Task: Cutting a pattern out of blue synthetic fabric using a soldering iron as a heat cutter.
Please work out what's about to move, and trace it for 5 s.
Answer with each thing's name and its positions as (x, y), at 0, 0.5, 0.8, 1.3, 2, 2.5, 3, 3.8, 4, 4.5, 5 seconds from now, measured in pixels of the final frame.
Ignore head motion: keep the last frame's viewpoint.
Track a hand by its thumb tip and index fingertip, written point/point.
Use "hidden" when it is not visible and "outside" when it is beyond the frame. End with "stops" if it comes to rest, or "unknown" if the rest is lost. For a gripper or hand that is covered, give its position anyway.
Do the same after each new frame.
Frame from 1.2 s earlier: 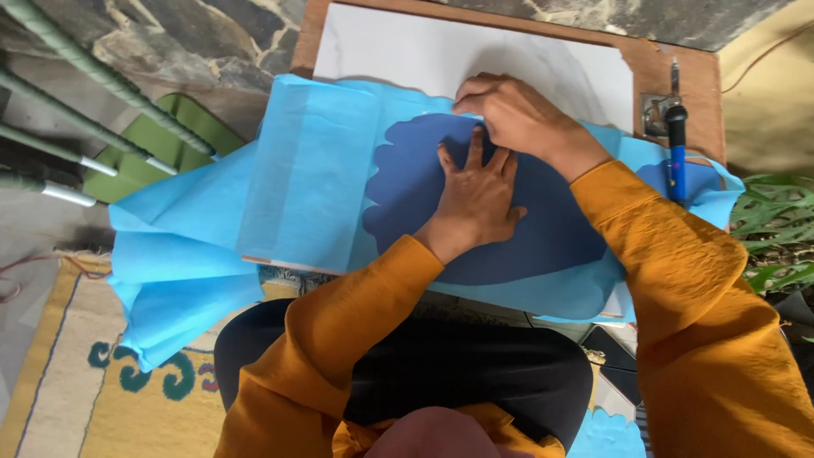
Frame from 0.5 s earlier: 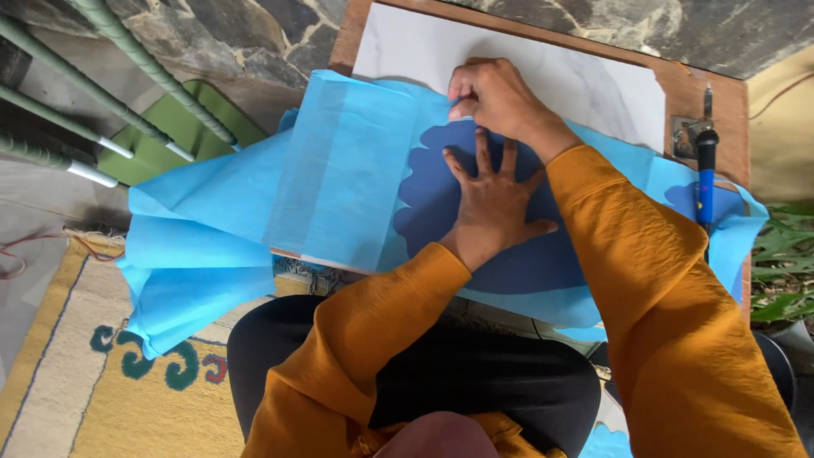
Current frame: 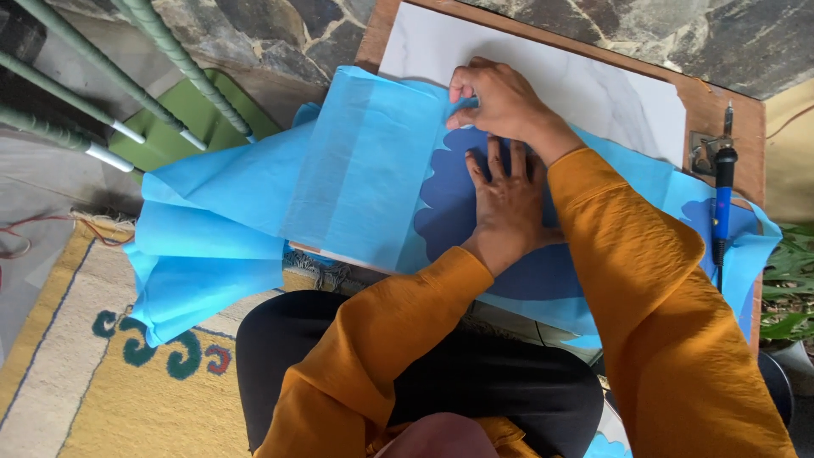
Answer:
light blue fabric sheet: (388, 176) (387, 175) (387, 176) (379, 178) (381, 187) (381, 190) (380, 189) (385, 198) (385, 196) (393, 199) (390, 193)
left hand: (573, 241)/(532, 151) (569, 239)/(534, 154) (565, 232)/(535, 145) (574, 231)/(526, 168) (536, 204)/(520, 143) (418, 301)/(439, 282) (427, 303)/(444, 291) (480, 320)/(496, 305) (491, 309)/(499, 302) (503, 312)/(511, 289) (496, 264)/(528, 257)
right hand: (450, 128)/(457, 103) (443, 127)/(446, 101) (433, 134)/(440, 101) (426, 176)/(421, 162) (528, 217)/(538, 185) (479, 254)/(496, 200) (481, 253)/(466, 218) (482, 250)/(467, 217) (481, 249)/(467, 218) (489, 245)/(472, 212) (577, 305)/(571, 281)

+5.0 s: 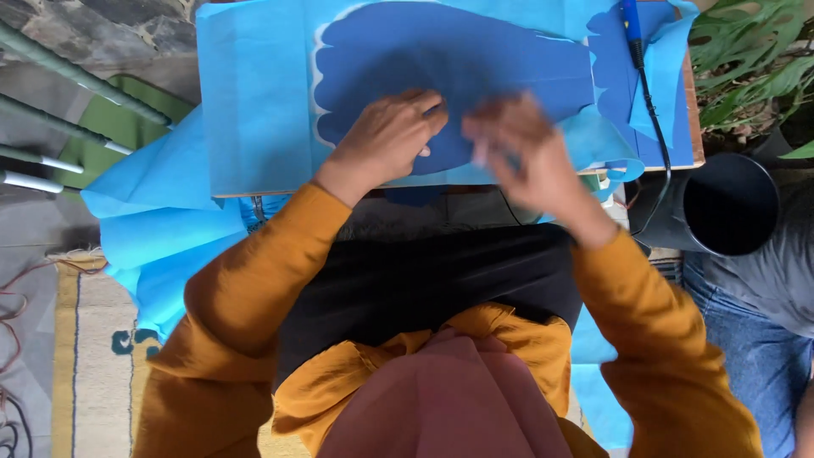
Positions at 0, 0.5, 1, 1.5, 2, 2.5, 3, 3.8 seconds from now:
light blue fabric sheet: (280, 108) (283, 107) (287, 92) (289, 73) (275, 68) (276, 63) (285, 58) (288, 60)
left hand: (416, 146)/(439, 126) (412, 133)/(472, 135) (439, 122)/(502, 121) (432, 130)/(497, 125) (448, 126)/(520, 109) (485, 109)/(534, 111) (485, 121)/(568, 109) (492, 128)/(566, 112)
right hand: (481, 145)/(464, 122) (485, 178)/(473, 174) (536, 169)/(531, 160) (593, 162)/(577, 147) (601, 70)/(598, 66) (602, 65)/(599, 71) (598, 71)/(597, 81) (591, 98)/(599, 92)

